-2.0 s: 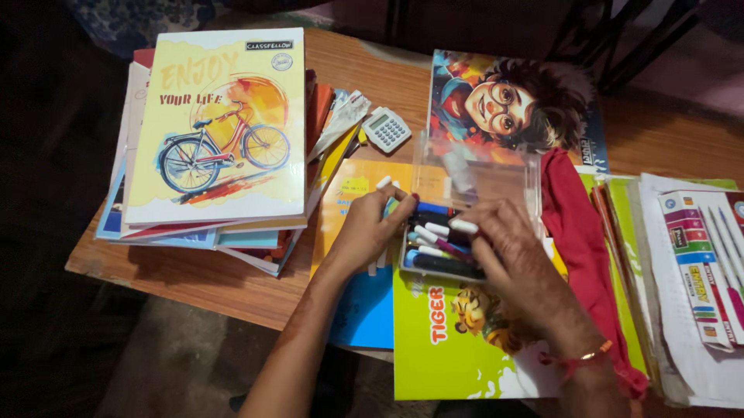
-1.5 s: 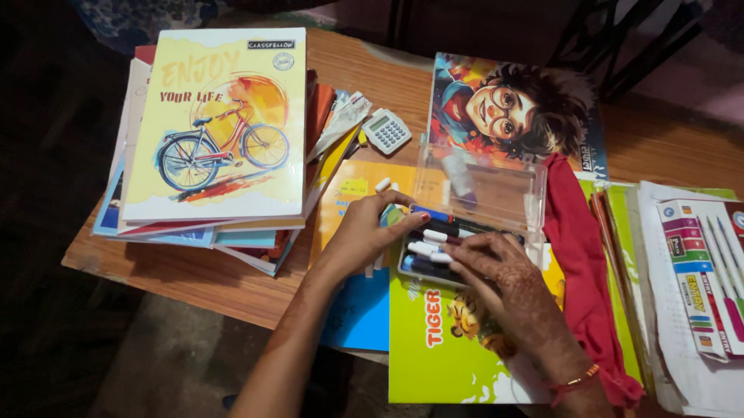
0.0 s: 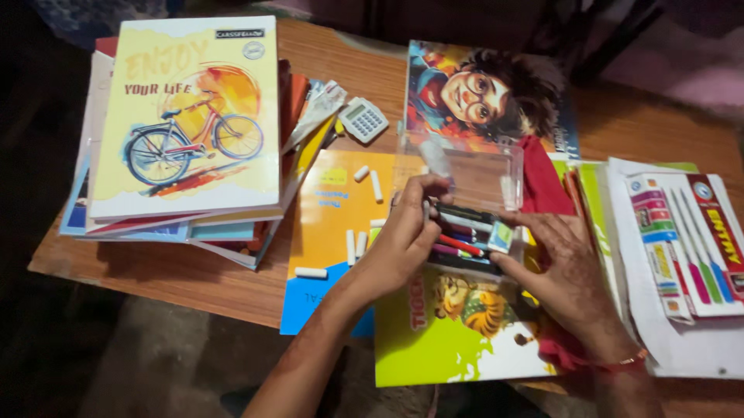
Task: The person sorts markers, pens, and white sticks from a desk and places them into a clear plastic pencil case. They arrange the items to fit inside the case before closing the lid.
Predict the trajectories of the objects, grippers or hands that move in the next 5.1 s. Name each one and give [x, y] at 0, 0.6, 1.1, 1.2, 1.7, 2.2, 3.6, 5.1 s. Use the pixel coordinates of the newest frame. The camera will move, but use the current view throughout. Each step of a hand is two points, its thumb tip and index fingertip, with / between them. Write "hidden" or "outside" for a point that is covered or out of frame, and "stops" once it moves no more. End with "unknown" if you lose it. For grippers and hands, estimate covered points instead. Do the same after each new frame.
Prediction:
eraser in green and blue sleeve: [501, 237] [497, 248] [486, 248] [488, 247] hidden hidden [486, 237] [486, 237]
small whitish oval sharpener: hidden hidden [448, 234] [461, 231] [509, 244] stops
white stick: [377, 186] [377, 186] [377, 186] [377, 186] [377, 186] [377, 186] [358, 193] [364, 192]
white stick: [310, 273] [310, 273] [310, 273] [310, 273] [310, 273] [310, 273] hidden [332, 276]
left hand: [432, 223]/[442, 180] [454, 244]/[451, 227] [465, 244]/[450, 223] [475, 245]/[454, 230] [488, 242]/[509, 224] [485, 253]/[496, 234] [371, 200]/[369, 189] [362, 207]/[376, 196]
right hand: [498, 262]/[505, 219] [499, 271]/[500, 247] [503, 264]/[498, 242] [505, 265]/[502, 234] [511, 258]/[514, 236] [494, 256]/[503, 246] [362, 266]/[362, 249] [333, 291]/[334, 247]

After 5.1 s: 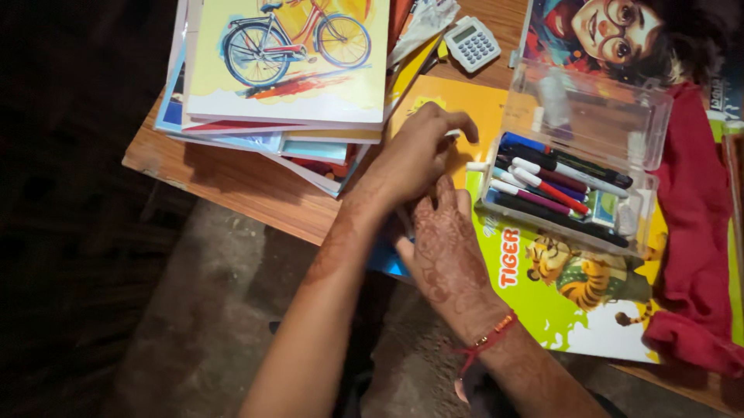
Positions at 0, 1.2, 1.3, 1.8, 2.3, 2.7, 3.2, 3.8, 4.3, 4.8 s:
clear plastic pencil case: [572, 163] [572, 163] [572, 163] [572, 163] [572, 163] [572, 163] [572, 163] [572, 163] [623, 149] [631, 170]
white stick: [405, 223] [438, 224] [442, 234] [449, 225] hidden hidden hidden [496, 223] [491, 225] [482, 228]
white stick: [477, 166] [477, 166] [477, 166] [480, 165] [481, 159] [482, 155] [491, 140] [509, 107] [530, 124] hidden
left hand: [447, 151]/[466, 141] [457, 156]/[461, 146] [447, 166]/[458, 152] [448, 184]/[465, 159] [461, 177]/[472, 157] [448, 186]/[463, 152] [467, 165]/[474, 142] [499, 128]/[510, 104] [507, 158]/[530, 116] [515, 169]/[527, 157]
right hand: [401, 240]/[410, 192] [431, 236]/[425, 207] [428, 238]/[415, 217] [420, 221]/[405, 207] [422, 224]/[403, 216] [437, 228]/[425, 224] [478, 211]/[478, 201] [469, 227]/[472, 214] [468, 231]/[464, 216] [457, 236]/[458, 224]

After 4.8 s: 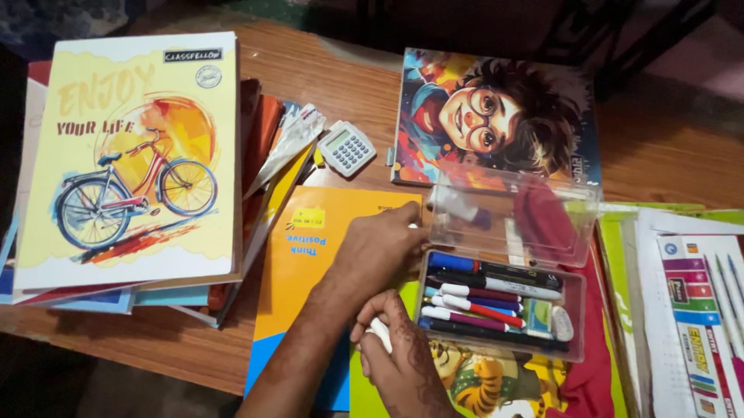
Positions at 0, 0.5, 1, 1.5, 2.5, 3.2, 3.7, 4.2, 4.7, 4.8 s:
white stick: [381, 333] [381, 331] [379, 332] [376, 301] hidden hidden hidden hidden hidden hidden
bunch of white sticks: hidden hidden hidden hidden [337, 215] [327, 221] [328, 222] [324, 226] [317, 228] [315, 230]
small white calculator: [346, 149] [346, 149] [346, 149] [346, 149] [346, 149] [358, 156] [365, 161] [364, 152] [363, 142] [363, 142]
silvery cone-shaped packet: [291, 143] [291, 143] [291, 143] [291, 143] [291, 143] [291, 143] [291, 143] [297, 138] [312, 141] [313, 139]
left hand: [420, 250]/[429, 238] [420, 239]/[440, 220] [425, 208]/[407, 188] [360, 166]/[360, 176] [299, 191]/[321, 182] [290, 196]/[315, 183] [292, 198]/[319, 186] [289, 201]/[312, 191] [287, 198]/[307, 200] [285, 199]/[305, 202]
right hand: [363, 338]/[363, 325] [365, 338]/[366, 317] [367, 335]/[366, 319] [355, 303]/[351, 297] [336, 165]/[322, 163] [348, 145]/[356, 137] [353, 130]/[362, 115] [324, 144]/[324, 141] [318, 175]/[334, 166] [319, 172]/[338, 159]

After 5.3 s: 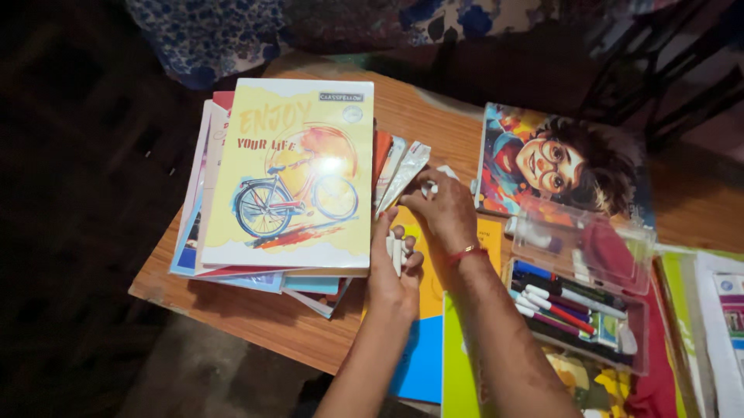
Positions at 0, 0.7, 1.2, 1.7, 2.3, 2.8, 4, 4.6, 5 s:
bunch of white sticks: [395, 252] [402, 252] [403, 250] [405, 248] [410, 248] [422, 245] [471, 288] [476, 282] [478, 292]
small yellow and grey piece: hidden hidden hidden hidden hidden [456, 227] [471, 256] [478, 261] [477, 261]
left hand: [384, 215]/[395, 211] [390, 215]/[398, 207] [392, 217]/[400, 212] [395, 213]/[403, 208] [397, 215]/[406, 209] [401, 221]/[422, 201] [445, 245]/[463, 246] [454, 252]/[469, 249] [456, 252]/[472, 250]
right hand: [406, 197]/[417, 184] [404, 193]/[408, 181] [441, 172]/[445, 171] [475, 189]/[484, 178] [473, 186]/[470, 199] [503, 202]/[447, 193] [459, 305]/[479, 259] [465, 298]/[488, 267] [468, 303]/[483, 266]

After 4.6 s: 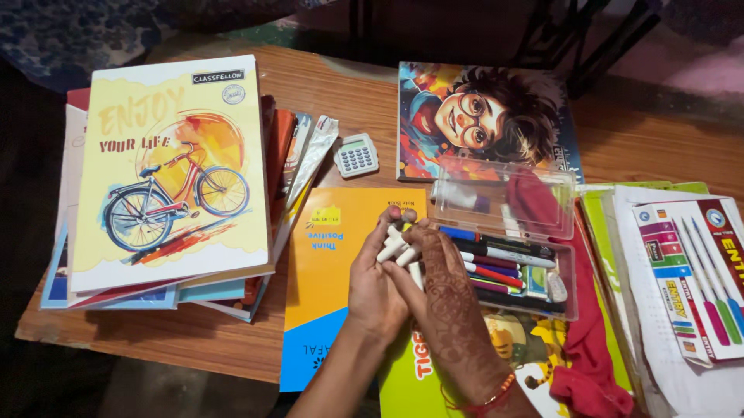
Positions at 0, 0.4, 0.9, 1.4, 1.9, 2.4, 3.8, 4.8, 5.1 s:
bunch of white sticks: [401, 251] [404, 260] [423, 267] [503, 269] [515, 243] [492, 277] [510, 258] [495, 259] [504, 258]
small yellow and grey piece: [405, 228] [403, 228] [401, 228] [388, 229] [387, 229] [423, 234] hidden hidden hidden
left hand: [379, 223]/[393, 217] [381, 223]/[396, 217] [379, 222]/[395, 218] [367, 212]/[380, 205] [364, 210]/[377, 203] [422, 221]/[434, 234] [449, 277]/[465, 254] stops
right hand: [389, 270]/[406, 233] [389, 276]/[399, 234] [404, 265]/[408, 242] [485, 274]/[485, 258] [507, 262]/[497, 236] [476, 280]/[462, 277] [523, 259]/[524, 251] [517, 263]/[517, 254] [521, 250]/[519, 226]

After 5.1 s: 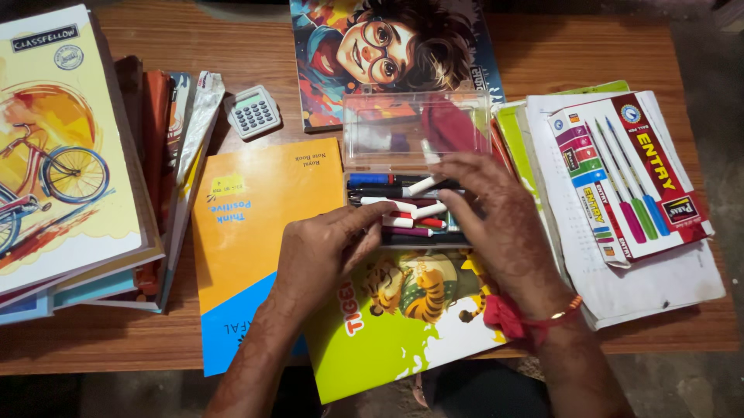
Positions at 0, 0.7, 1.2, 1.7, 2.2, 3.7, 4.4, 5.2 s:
bunch of white sticks: [425, 207] [410, 205] [422, 209] [415, 212] [394, 221] [420, 209] [413, 212] [410, 213]
left hand: [373, 233]/[387, 204] [381, 233]/[388, 207] [377, 226]/[383, 203] [380, 227]/[383, 205] [336, 192]/[350, 191] [347, 200]/[362, 211] [355, 205]/[365, 208] [330, 189]/[360, 194]
right hand: [442, 196]/[437, 169] [423, 204]/[421, 189] [452, 207]/[456, 181] [420, 229]/[434, 205] [402, 249]/[396, 235] [442, 217]/[444, 196] [435, 220]/[442, 212] [441, 195]/[442, 175]

